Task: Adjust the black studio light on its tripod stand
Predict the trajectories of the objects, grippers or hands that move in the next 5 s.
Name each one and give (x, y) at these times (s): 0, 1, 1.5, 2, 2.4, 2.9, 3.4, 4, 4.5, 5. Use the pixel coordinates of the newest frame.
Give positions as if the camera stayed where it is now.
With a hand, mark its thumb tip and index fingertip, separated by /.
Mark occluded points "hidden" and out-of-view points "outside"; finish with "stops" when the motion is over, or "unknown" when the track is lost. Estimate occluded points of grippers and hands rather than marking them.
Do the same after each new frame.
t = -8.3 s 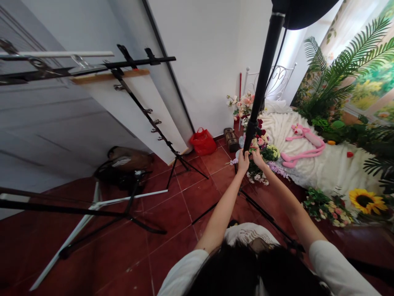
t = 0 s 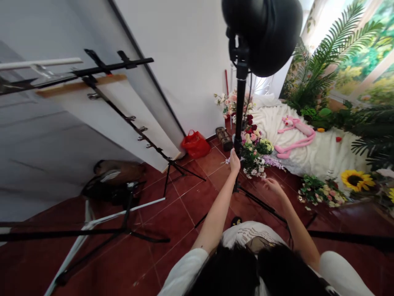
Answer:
black red-striped studio light on tripod: (366, 240) (366, 240) outside outside outside outside outside outside outside outside
right hand: (263, 178)/(263, 181) outside outside outside/(386, 247) outside outside/(392, 259) outside outside outside outside

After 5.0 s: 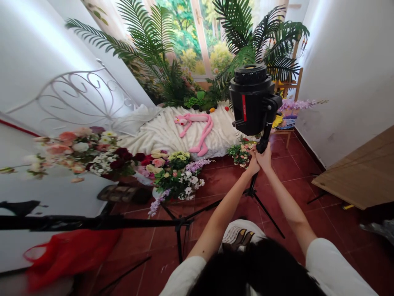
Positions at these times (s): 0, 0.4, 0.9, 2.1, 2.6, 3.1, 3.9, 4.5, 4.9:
black red-striped studio light on tripod: (266, 125) (266, 122) (272, 109) (277, 97) (279, 97) (278, 99) (277, 97) stops
right hand: (253, 148)/(261, 145) (254, 144)/(259, 141) (256, 133)/(261, 131) (265, 164)/(266, 160) (265, 168)/(268, 164) (269, 161)/(265, 168) (268, 164)/(268, 166) (265, 161)/(266, 166) (265, 161)/(266, 167)

